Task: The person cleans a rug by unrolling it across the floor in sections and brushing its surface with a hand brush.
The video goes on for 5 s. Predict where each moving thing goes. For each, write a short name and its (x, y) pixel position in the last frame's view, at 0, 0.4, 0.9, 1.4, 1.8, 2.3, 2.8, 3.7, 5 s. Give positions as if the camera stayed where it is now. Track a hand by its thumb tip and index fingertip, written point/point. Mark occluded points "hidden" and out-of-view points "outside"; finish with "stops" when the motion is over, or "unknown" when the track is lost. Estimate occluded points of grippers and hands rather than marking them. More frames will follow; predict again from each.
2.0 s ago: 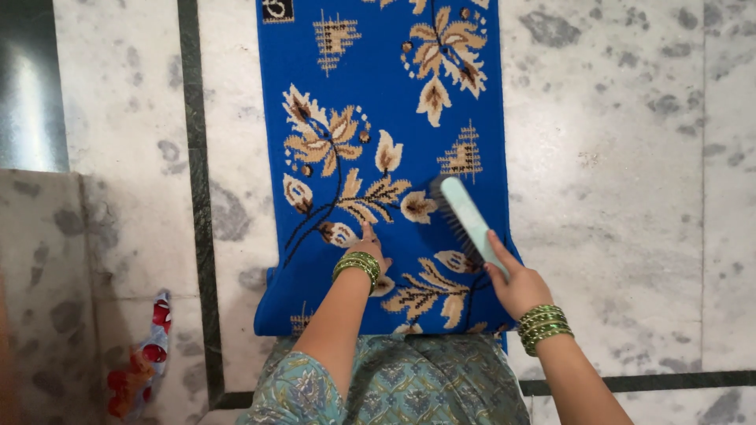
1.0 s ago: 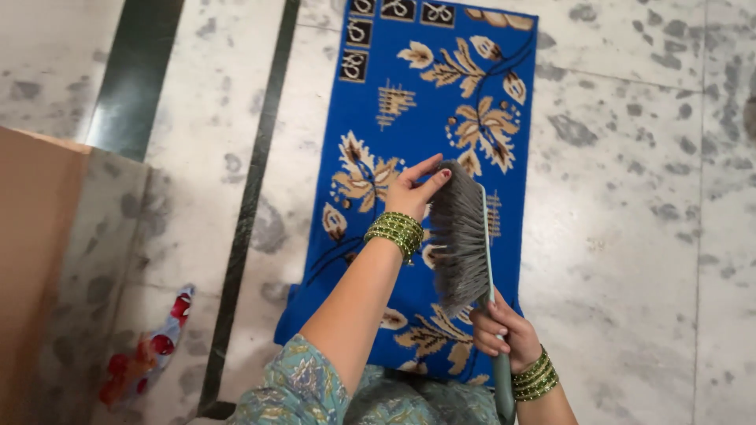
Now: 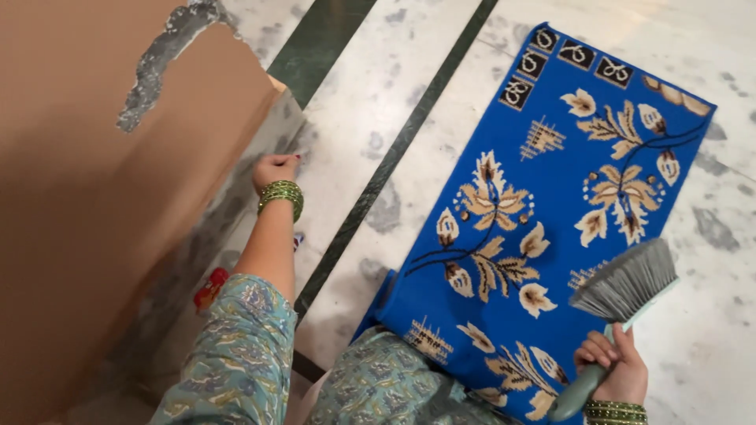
blue floral rug: (546, 224) (546, 224) (546, 224) (517, 221) (513, 233) (517, 244) (492, 271) (489, 244) (489, 244)
mint-green hand brush with grey bristles: (620, 305) (561, 275) (624, 309) (604, 321) (608, 322) (647, 330) (608, 417) (502, 237) (584, 264)
left hand: (293, 158)/(287, 159) (266, 164)/(261, 159) (369, 213)/(369, 194) (391, 237)/(380, 219) (392, 234)/(377, 230) (399, 216)/(392, 222) (364, 293)/(338, 279) (460, 303)/(428, 230) (461, 300)/(432, 228)
right hand: (617, 324)/(623, 332) (559, 300)/(562, 287) (592, 325)/(587, 318) (578, 343)/(573, 336) (587, 344)/(601, 344) (618, 343)/(617, 350) outside (508, 293)/(513, 267) (566, 295)/(587, 270)

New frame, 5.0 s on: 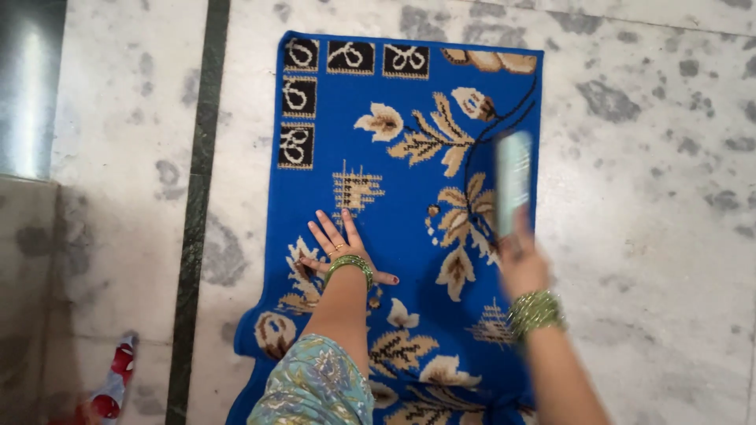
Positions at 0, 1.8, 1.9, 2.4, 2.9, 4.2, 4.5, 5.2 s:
mint-green hand brush with grey bristles: (513, 195) (441, 134) (370, 158) (370, 160) (408, 103) (505, 128) (380, 165) (301, 206)
left hand: (399, 281)/(340, 210) (385, 296)/(328, 230) (381, 298)/(328, 231) (380, 296)/(328, 226) (406, 263)/(346, 199) (335, 263)/(319, 235) (368, 288)/(352, 256) (372, 309)/(380, 283)
right hand: (503, 237)/(518, 201) (440, 193)/(435, 168) (396, 209)/(393, 180) (417, 209)/(411, 190) (453, 148)/(452, 116) (473, 174)/(476, 165) (373, 209)/(386, 195) (343, 247)/(338, 226)

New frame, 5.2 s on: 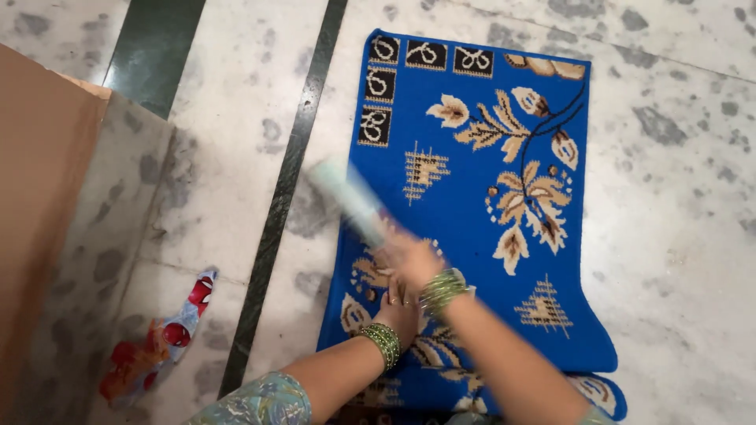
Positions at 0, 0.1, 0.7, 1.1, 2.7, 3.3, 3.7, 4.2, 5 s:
blue floral rug: (467, 230) (467, 230) (439, 241) (429, 240) (429, 240) (415, 238) (420, 160) stops
mint-green hand brush with grey bristles: (354, 207) (474, 174) (380, 239) (486, 218) (508, 210) (573, 234) (408, 216) (448, 160) (553, 89)
left hand: (408, 329)/(415, 303) (400, 327)/(411, 295) (389, 366)/(389, 351) (398, 295)/(363, 241) (286, 201)/(287, 198) (272, 197)/(239, 172) (384, 261)/(360, 185) (407, 189)/(346, 143) (416, 186)/(350, 144)
right hand: (389, 249)/(386, 230) (464, 224)/(473, 209) (414, 279)/(407, 243) (497, 268)/(488, 240) (493, 238)/(495, 235) (551, 247)/(561, 250) (417, 260)/(418, 229) (459, 203)/(468, 175) (539, 112)/(558, 82)

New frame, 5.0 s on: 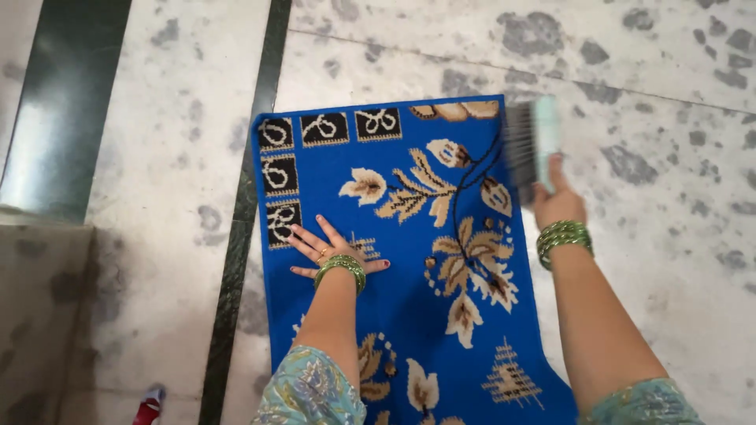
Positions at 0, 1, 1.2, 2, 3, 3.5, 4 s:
mint-green hand brush with grey bristles: (537, 153) (539, 138) (522, 118) (507, 100) (361, 79) (385, 108) (271, 129)
left hand: (390, 263)/(313, 217) (386, 257)/(308, 212) (390, 254)/(312, 208) (386, 248)/(311, 202) (382, 237)/(317, 198) (385, 233)/(310, 189) (374, 224)/(310, 178)
right hand: (523, 178)/(542, 145) (542, 174)/(558, 138) (510, 158)/(533, 124) (476, 134)/(486, 124) (348, 136)/(356, 98) (407, 143)/(411, 105) (304, 159)/(302, 142)

